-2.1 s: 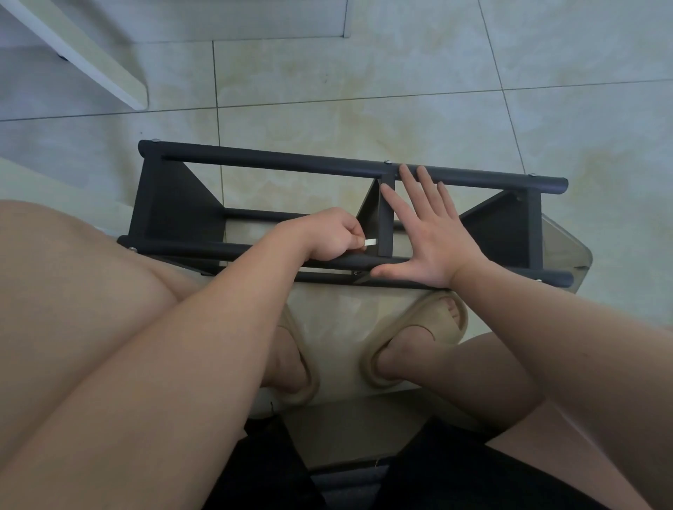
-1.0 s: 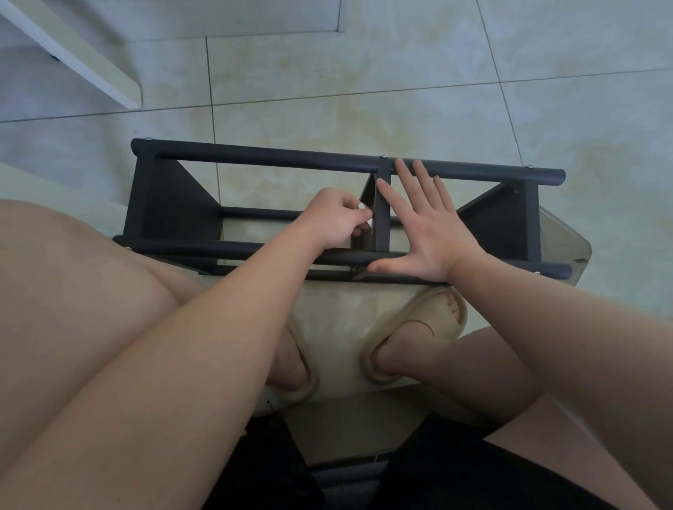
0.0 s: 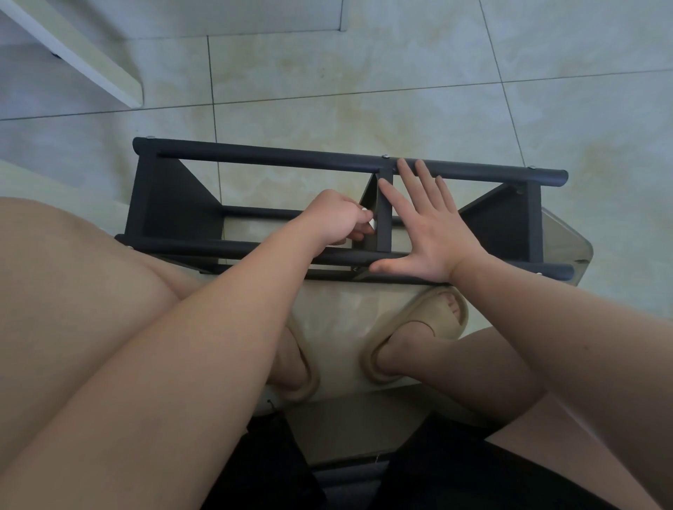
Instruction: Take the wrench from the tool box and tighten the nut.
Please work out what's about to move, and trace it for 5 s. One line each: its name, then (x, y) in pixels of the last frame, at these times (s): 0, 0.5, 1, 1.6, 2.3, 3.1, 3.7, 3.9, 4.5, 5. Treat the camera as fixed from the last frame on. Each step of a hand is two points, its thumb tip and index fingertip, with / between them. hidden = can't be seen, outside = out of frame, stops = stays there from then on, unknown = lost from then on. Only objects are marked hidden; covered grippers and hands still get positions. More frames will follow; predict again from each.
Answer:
small silver wrench: (369, 218) (366, 222) (365, 225) (365, 233) (366, 242) (354, 128) (337, 91) (331, 79) (322, 196) (312, 188)
black three-tier metal rack: (345, 215) (344, 215) (345, 214) (344, 214) (345, 214) (348, 208) (341, 164) (333, 145) (325, 162) (323, 159)
left hand: (369, 211)/(369, 215) (364, 212)/(369, 222) (360, 217)/(366, 233) (358, 228)/(362, 239) (356, 241)/(360, 250) (328, 119)/(330, 127) (321, 112)/(322, 114) (313, 94)/(314, 90) (306, 198)/(304, 201) (306, 181)/(305, 183)
right hand: (368, 263)/(384, 179) (367, 264)/(384, 178) (368, 264)/(383, 178) (368, 262)/(383, 178) (369, 263)/(384, 179) (418, 170)/(416, 142) (400, 116)/(409, 119) (394, 116)/(401, 111) (375, 229)/(379, 221) (343, 226)/(349, 162)

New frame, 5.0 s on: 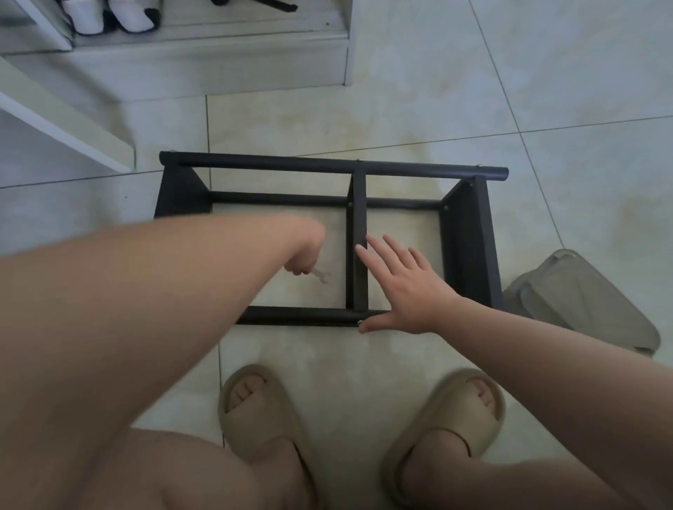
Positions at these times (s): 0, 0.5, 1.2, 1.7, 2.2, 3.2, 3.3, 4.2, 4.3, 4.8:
small silver wrench: (318, 274) (326, 286) (345, 279) (348, 284) (348, 284) (344, 290) (344, 291) (345, 302) (340, 299) (348, 287)
left hand: (310, 267)/(309, 267) (317, 280)/(321, 281) (343, 276)/(342, 278) (349, 281)/(349, 283) (350, 280)/(350, 282) (344, 286)/(344, 291) (342, 288)/(343, 293) (342, 304)/(340, 308) (335, 300)/(338, 300) (347, 287)/(350, 285)
right hand: (356, 324)/(360, 243) (342, 324)/(349, 253) stops

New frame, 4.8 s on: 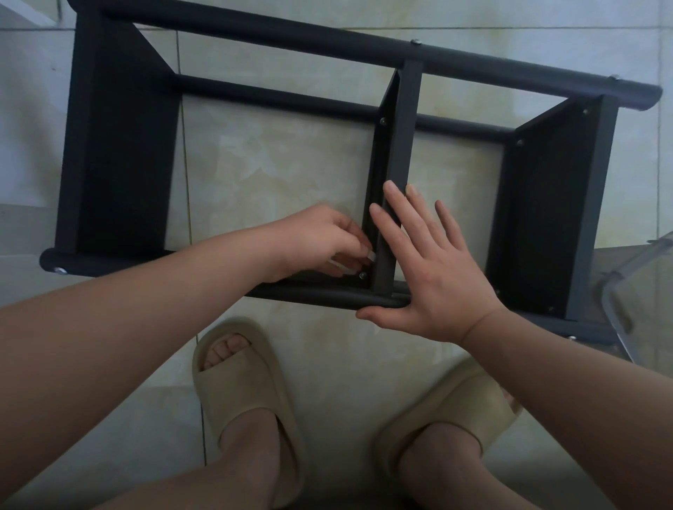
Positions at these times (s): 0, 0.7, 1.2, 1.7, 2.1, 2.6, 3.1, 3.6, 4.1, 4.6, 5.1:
small silver wrench: (368, 253) (372, 237) (371, 238) (369, 246) (366, 251) (363, 258) (358, 266) (359, 275) (367, 266) (369, 237) (369, 246)
left hand: (366, 252)/(372, 253) (375, 235)/(376, 237) (372, 233)/(372, 238) (370, 239)/(371, 247) (365, 245)/(368, 253) (358, 252)/(359, 259) (348, 263)/(353, 271) (352, 274)/(351, 282) (365, 258)/(371, 258) (374, 234)/(375, 241) (374, 241)/(374, 250)

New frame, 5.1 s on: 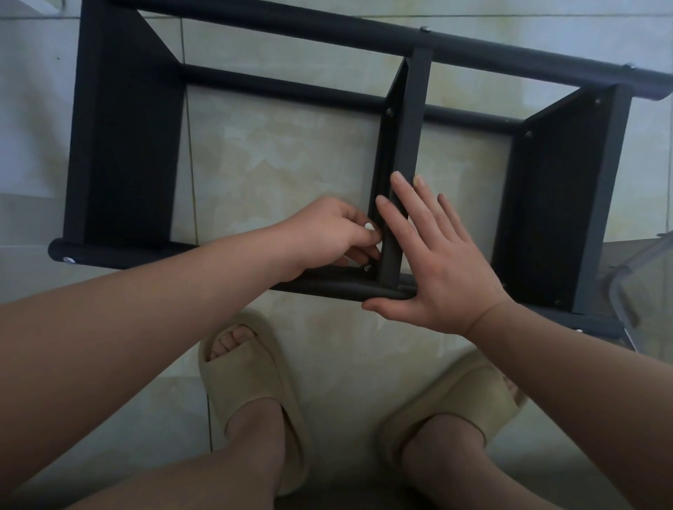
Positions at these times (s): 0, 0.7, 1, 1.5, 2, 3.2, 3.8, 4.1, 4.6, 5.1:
small silver wrench: (375, 238) (372, 249) (370, 253) (367, 261) (369, 269) (373, 243) (373, 242) (372, 246) (368, 251) (366, 260)
left hand: (381, 233)/(381, 242) (369, 240)/(369, 252) (364, 247)/(364, 257) (364, 256)/(362, 267) (365, 266)/(360, 276) (378, 244)/(376, 240) (374, 231)/(378, 245) (370, 235)/(372, 249) (365, 243)/(364, 254) (359, 258)/(360, 266)

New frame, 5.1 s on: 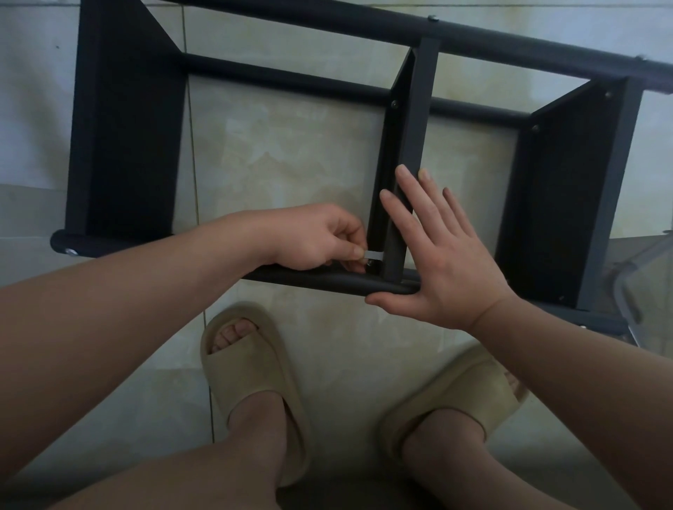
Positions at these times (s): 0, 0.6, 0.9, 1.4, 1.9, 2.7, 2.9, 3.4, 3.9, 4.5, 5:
small silver wrench: (369, 254) (363, 158) (359, 92) outside outside (414, 302) (413, 349) (386, 351) (391, 382) (406, 366) (419, 325)
black three-tier metal rack: (357, 164) (358, 167) (368, 172) (366, 179) (371, 115) (380, 305) (381, 337) (377, 357) (368, 339) (366, 334) (367, 330)
left hand: (362, 252)/(363, 260) (319, 244)/(315, 255) (333, 86)/(332, 112) outside outside (363, 311)/(370, 304) (372, 350)/(374, 346) (366, 345)/(374, 346) (392, 360)/(388, 376) (406, 343)/(401, 344) (418, 315)/(414, 320)
right hand: (365, 290)/(388, 191) (365, 300)/(383, 195) (413, 207)/(416, 125) (464, 56)/(469, 39) outside (500, 420)/(503, 370) (497, 455)/(509, 392) (415, 491)/(468, 283) (410, 477)/(473, 279) (410, 475)/(464, 279) (410, 472)/(465, 275)

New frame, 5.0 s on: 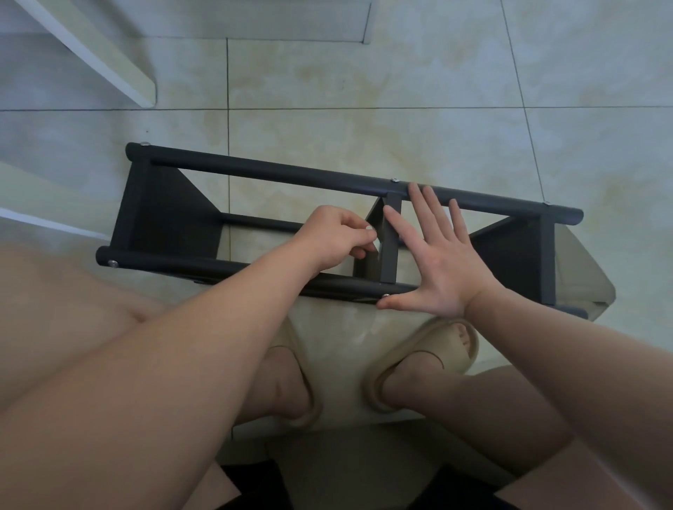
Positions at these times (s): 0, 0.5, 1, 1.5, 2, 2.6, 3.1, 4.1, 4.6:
small silver wrench: (373, 238) (375, 244) (374, 245) (372, 249) (369, 254) (368, 264) (356, 260) (373, 239) (374, 245)
left hand: (372, 232)/(371, 235) (377, 236)/(373, 240) (374, 237)/(373, 241) (371, 240)/(373, 251) (362, 247)/(367, 257) (359, 264)/(364, 272) (349, 254)/(354, 264) (377, 237)/(377, 237) (374, 230)/(380, 237)

